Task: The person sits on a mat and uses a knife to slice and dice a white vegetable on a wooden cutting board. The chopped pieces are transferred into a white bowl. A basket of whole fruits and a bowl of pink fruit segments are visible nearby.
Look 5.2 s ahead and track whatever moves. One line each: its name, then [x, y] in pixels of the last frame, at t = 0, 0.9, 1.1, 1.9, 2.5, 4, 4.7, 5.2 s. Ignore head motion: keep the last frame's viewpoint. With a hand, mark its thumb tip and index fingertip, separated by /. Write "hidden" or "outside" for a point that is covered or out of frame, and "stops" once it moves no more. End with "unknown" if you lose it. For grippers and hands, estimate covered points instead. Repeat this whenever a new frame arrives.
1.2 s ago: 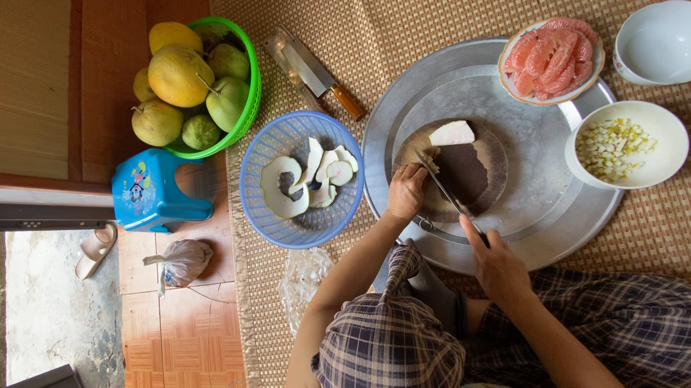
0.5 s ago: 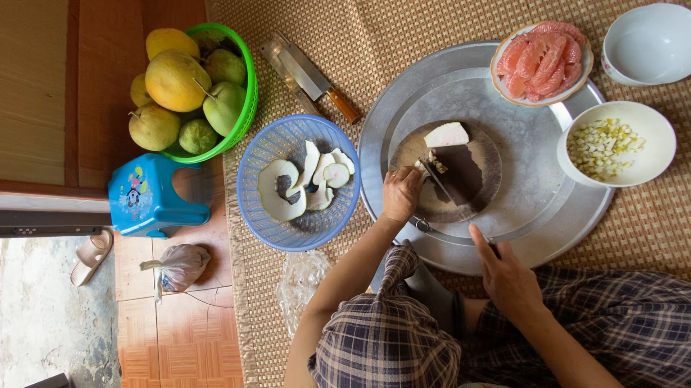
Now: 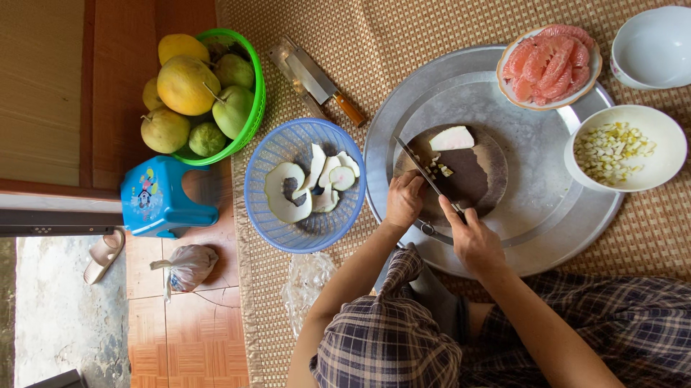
cleaver with dark handle: [434, 185] [441, 189] [445, 194] [440, 192] [466, 215] [445, 196] [457, 208] [466, 213]
left hand: [418, 186]/[424, 180] [427, 181]/[427, 177] [426, 181]/[427, 175] [421, 183]/[421, 178] [432, 177]/[429, 174] [419, 184]/[425, 178] [421, 182]/[423, 177] [426, 182]/[425, 178]
right hand: [461, 233]/[445, 197] [468, 238]/[454, 205] [470, 242]/[456, 209] [464, 237]/[450, 205] [494, 271]/[486, 235] [467, 240]/[455, 208] [485, 255]/[474, 223] [489, 261]/[483, 229]

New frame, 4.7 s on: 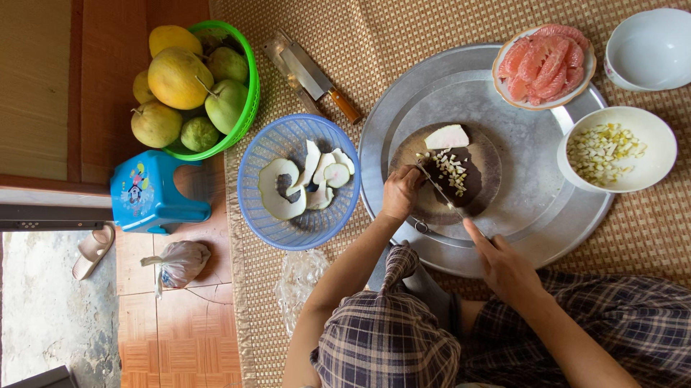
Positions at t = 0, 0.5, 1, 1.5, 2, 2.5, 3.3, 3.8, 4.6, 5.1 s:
cleaver with dark handle: [451, 205] [461, 210] [448, 204] [459, 205] [456, 209] [458, 204] [447, 202] [493, 199] [501, 203] [489, 177]
white pomelo pith strips and dice: [421, 172] [422, 171] [419, 174] [422, 174] [420, 174] [424, 175] [424, 176] [453, 180] [449, 175] [455, 177]
left hand: [416, 178]/[418, 174] [421, 179]/[420, 175] [413, 178]/[415, 173] [418, 177]/[418, 173] [421, 180]/[420, 176] [421, 177]/[420, 174] [419, 178]/[418, 173] [446, 194]/[469, 173] [426, 156]/[418, 135] [441, 166]/[436, 144]
right hand: [478, 251]/[468, 220] [482, 257]/[477, 225] [472, 249]/[462, 218] [480, 252]/[475, 220] [483, 258]/[471, 224] [478, 252]/[473, 219] [466, 249]/[464, 218] [517, 241]/[527, 223] [537, 259]/[544, 240] [517, 225]/[517, 209]

